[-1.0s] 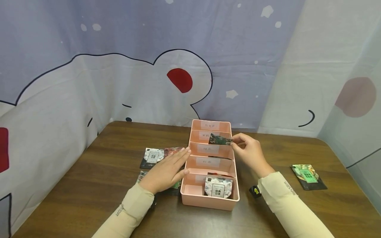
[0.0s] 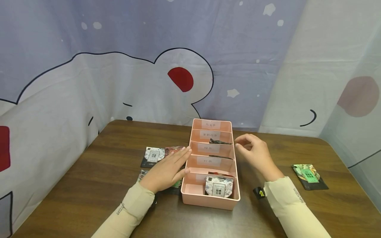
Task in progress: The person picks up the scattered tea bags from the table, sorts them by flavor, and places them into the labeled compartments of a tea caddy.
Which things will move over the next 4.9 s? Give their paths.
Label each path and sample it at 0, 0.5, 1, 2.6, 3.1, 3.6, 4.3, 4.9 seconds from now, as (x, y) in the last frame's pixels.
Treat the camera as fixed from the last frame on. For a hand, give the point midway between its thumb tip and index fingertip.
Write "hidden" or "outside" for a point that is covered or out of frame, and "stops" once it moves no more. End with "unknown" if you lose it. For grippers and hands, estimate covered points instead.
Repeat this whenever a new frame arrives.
light green and black tea bag: (310, 177) (310, 177) (310, 177) hidden hidden hidden (296, 170) (287, 162)
right hand: (234, 142) (252, 143) (270, 144) unknown

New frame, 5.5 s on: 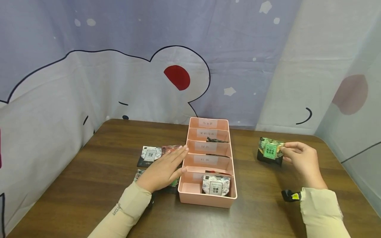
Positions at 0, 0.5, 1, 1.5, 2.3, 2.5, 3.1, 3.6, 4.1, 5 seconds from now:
light green and black tea bag: (270, 151) (257, 142) (245, 128) (234, 117) (219, 119) (219, 123) (217, 127) stops
right hand: (277, 146) (264, 139) (253, 127) (243, 117) (227, 118) (226, 120) (225, 128) (225, 130) (225, 131) (228, 146)

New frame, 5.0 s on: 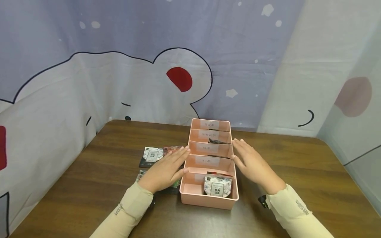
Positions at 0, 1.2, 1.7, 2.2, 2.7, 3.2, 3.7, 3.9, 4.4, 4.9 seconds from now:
left hand: (187, 159) (172, 144) (145, 138) (144, 150) (146, 153) (150, 154) (148, 154) (146, 153) (150, 152) (152, 150)
right hand: (230, 148) (226, 161) stops

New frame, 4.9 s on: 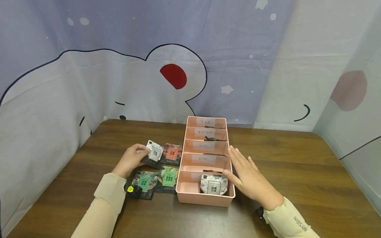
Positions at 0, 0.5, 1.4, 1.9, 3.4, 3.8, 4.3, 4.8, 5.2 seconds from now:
white and black tea bag: (153, 153) (151, 153) (163, 146) (179, 153) (212, 187) (207, 187) stops
left hand: (148, 149) (144, 146) (152, 141) (166, 149) (200, 179) (192, 168) (174, 151) (163, 147) (161, 149)

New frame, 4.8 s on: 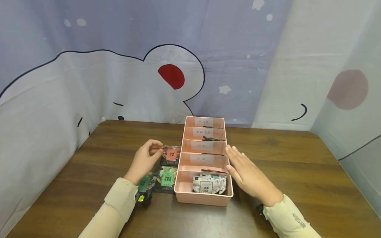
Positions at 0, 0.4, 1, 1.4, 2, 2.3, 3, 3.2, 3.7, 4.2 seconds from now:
red and black tea bag: (171, 155) (172, 155) (173, 156) (172, 155) (173, 155) (172, 154) (168, 145) (167, 142) (169, 135) (183, 135)
left hand: (161, 147) (159, 149) (161, 145) (163, 145) (168, 149) (166, 148) (160, 140) (158, 137) (159, 130) (173, 132)

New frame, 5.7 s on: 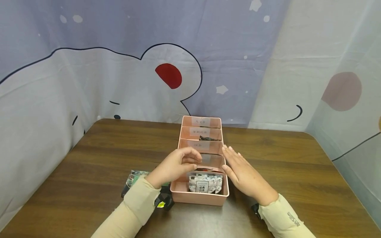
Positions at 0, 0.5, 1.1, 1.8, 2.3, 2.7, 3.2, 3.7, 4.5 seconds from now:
light green and black tea bag: (166, 185) (166, 185) (166, 185) (166, 185) (163, 180) (162, 179) (163, 169) (164, 159) (163, 143)
left hand: (197, 163) (190, 154) (171, 149) (164, 163) (160, 170) (161, 168) (163, 157) (162, 149) (157, 135)

